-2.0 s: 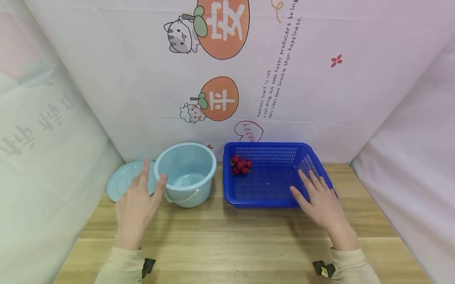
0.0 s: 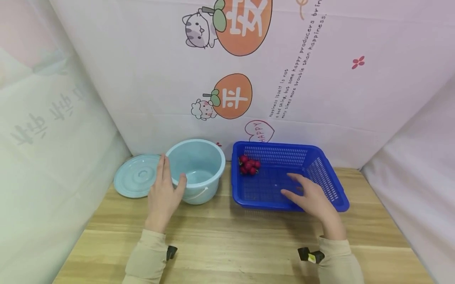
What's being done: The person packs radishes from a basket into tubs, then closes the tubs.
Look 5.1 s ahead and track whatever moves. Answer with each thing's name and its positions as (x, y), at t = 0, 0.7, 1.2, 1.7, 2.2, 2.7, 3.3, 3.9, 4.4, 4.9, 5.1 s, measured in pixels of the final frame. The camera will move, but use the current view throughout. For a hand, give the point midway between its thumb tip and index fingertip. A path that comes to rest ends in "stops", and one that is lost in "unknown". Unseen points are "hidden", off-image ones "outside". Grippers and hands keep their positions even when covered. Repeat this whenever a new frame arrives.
small red radish: (252, 163) (252, 163) (252, 163) (250, 165) (249, 166) (262, 145) (269, 138) (231, 140) (211, 146) (209, 148) (208, 150)
right hand: (289, 182) (260, 167) (257, 164) (252, 170) (251, 172) (267, 143) (275, 136) (237, 139) (215, 144) (213, 147) (212, 149)

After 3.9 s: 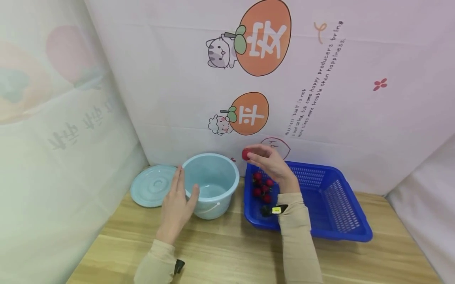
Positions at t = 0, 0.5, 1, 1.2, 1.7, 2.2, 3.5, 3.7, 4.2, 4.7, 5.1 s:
small red radish: (246, 154) (225, 159) (224, 161) (223, 163) (218, 172) (219, 179) hidden hidden hidden hidden hidden
right hand: (251, 153) (230, 157) (228, 160) (226, 162) (222, 174) (223, 182) (217, 180) (217, 180) (219, 177) (223, 173) (226, 170)

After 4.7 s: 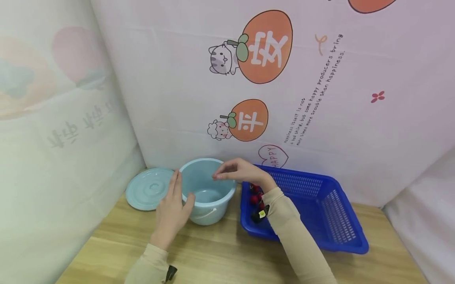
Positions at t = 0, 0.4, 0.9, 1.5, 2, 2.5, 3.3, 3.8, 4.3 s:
right hand: (221, 178) (224, 175) (241, 172) (268, 174) (278, 175) (268, 191) (264, 202) (266, 205) (266, 207)

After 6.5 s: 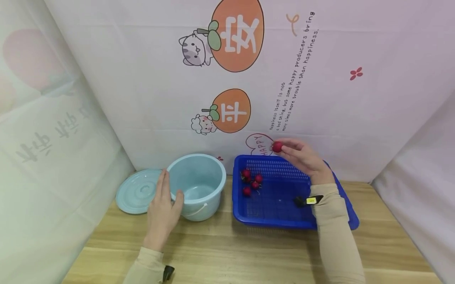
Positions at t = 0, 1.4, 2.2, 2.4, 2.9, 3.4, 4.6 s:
small red radish: (277, 147) (206, 163) (204, 173) (203, 175) (202, 177) (182, 193) (182, 193)
right hand: (282, 145) (214, 162) (209, 174) (208, 176) (208, 176) (206, 175) (221, 164)

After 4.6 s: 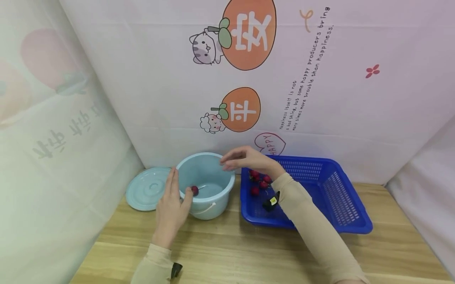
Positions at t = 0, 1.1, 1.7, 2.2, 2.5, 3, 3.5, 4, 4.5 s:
small red radish: (264, 185) (264, 185) (264, 185) (264, 185) (264, 185) (261, 186) (262, 187) (262, 185) (278, 154)
right hand: (229, 164) (281, 165) (273, 177) (271, 184) (267, 185) (264, 186) (265, 188) (264, 186) (283, 153)

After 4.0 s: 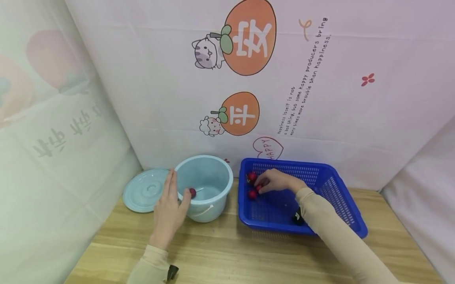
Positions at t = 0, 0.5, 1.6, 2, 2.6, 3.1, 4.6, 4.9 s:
small red radish: (260, 188) (277, 157) (274, 152) (242, 156) (215, 165) (215, 167) (212, 195) (212, 195)
right hand: (262, 189) (280, 157) (279, 151) (246, 154) (220, 164) (219, 166) (213, 182) (212, 182)

